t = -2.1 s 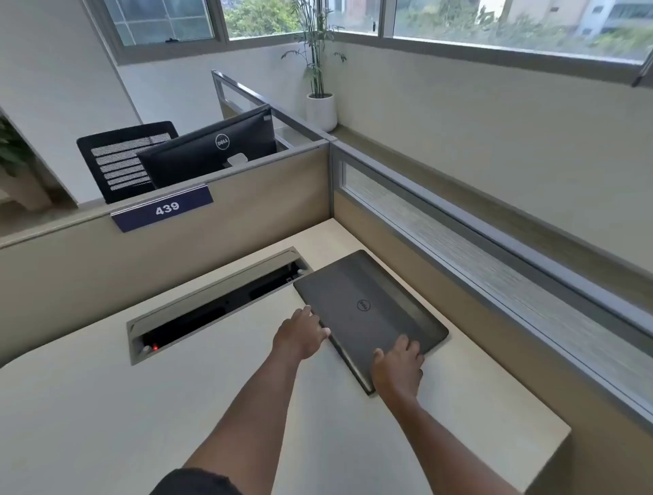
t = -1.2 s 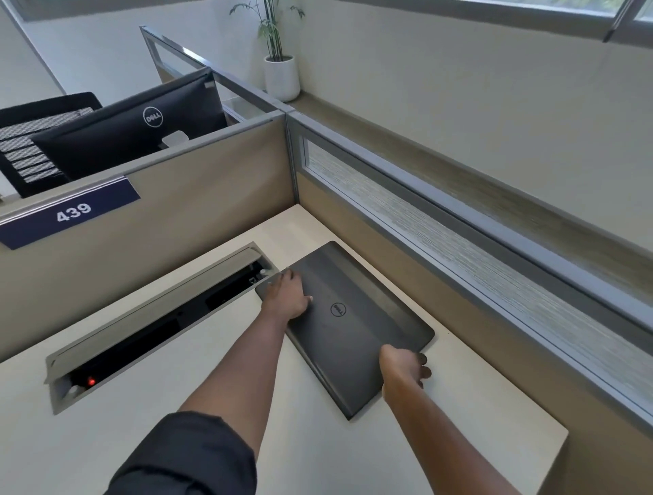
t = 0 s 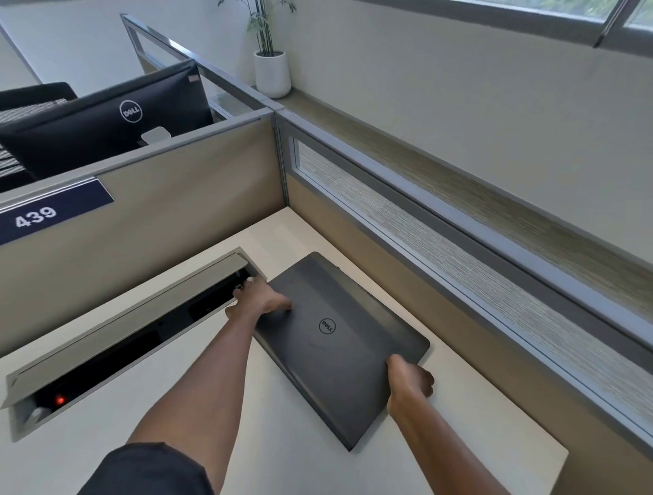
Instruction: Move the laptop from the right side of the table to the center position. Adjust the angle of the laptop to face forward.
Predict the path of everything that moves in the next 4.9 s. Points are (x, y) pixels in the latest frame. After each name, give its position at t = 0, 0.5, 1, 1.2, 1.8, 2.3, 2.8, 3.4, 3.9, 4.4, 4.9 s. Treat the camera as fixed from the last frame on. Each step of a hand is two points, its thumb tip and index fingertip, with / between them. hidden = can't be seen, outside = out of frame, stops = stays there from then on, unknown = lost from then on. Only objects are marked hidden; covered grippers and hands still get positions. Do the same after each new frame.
dark gray Dell laptop: (332, 336) (322, 354) (264, 385) (227, 408) (141, 474) (143, 466) (144, 466) (137, 476) (135, 477) (132, 481) (141, 470)
left hand: (291, 307)/(263, 288) (260, 347)/(229, 324) (183, 426)/(140, 409) (142, 475)/(95, 464) outside outside outside outside outside outside outside
right hand: (390, 364)/(405, 377) (391, 362)/(397, 367) (334, 354)/(341, 355) (299, 358)/(302, 360) (220, 383)/(226, 375) (219, 380)/(223, 378) (219, 400)/(232, 376) (255, 476)/(231, 399) (251, 477)/(230, 401) (152, 446)/(154, 386) (121, 433)/(134, 395)

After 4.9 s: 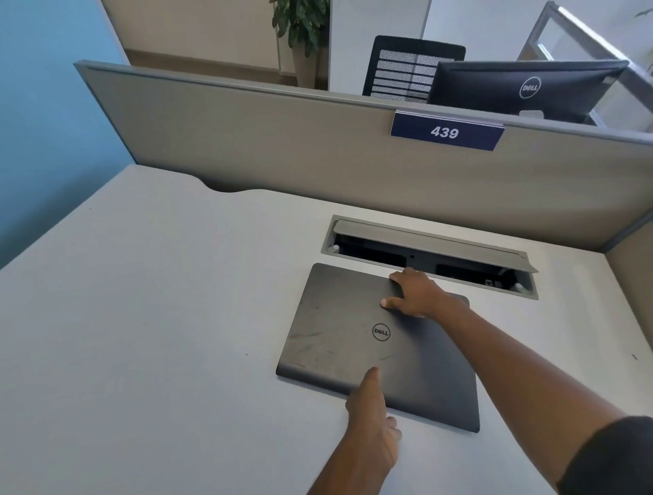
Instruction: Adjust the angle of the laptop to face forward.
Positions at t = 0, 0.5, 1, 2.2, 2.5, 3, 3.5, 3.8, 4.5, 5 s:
dark gray Dell laptop: (381, 337) (370, 334) (388, 335) (405, 339) (402, 343) (394, 349) (391, 340) (392, 335) stops
left hand: (376, 369)/(370, 391) (378, 392)/(364, 396) (380, 388)/(361, 388) (362, 318)/(349, 303) (375, 306)/(367, 295) (380, 303)/(381, 296) (380, 298)/(384, 293) (390, 299)/(394, 288) (378, 347)/(369, 310) (334, 393)/(312, 333)
right hand: (381, 304)/(394, 288) (367, 301)/(378, 277) (396, 293)/(412, 278) (481, 367)/(479, 366) (460, 401)/(456, 396) (412, 433)/(409, 418) (393, 411)/(391, 405) (395, 404)/(393, 404) (418, 407)/(428, 422) (449, 407)/(484, 368)

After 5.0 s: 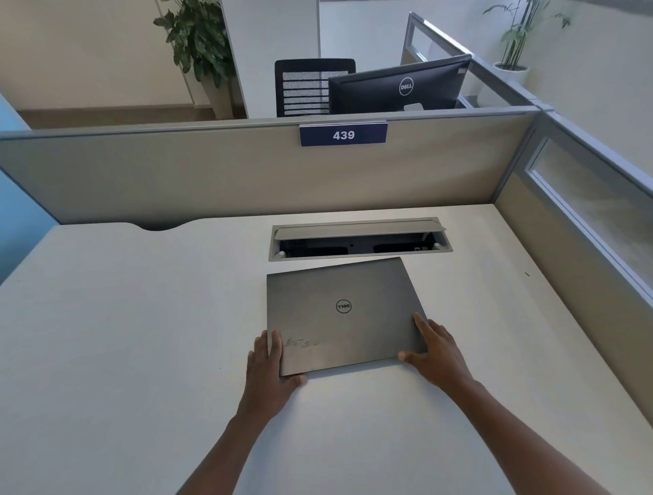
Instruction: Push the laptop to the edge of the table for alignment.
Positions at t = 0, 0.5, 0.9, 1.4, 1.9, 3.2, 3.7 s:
left hand: (306, 374)/(274, 331) (302, 367)/(275, 322) (300, 367)/(272, 321) (300, 364)/(273, 320) (298, 365)/(273, 320) (347, 362)/(328, 321) (345, 352)/(322, 307)
right hand: (400, 354)/(420, 315) (403, 360)/(419, 321) (412, 362)/(420, 324) (415, 361)/(420, 325) (416, 359)/(421, 323) (354, 362)/(359, 324) (352, 351)/(366, 309)

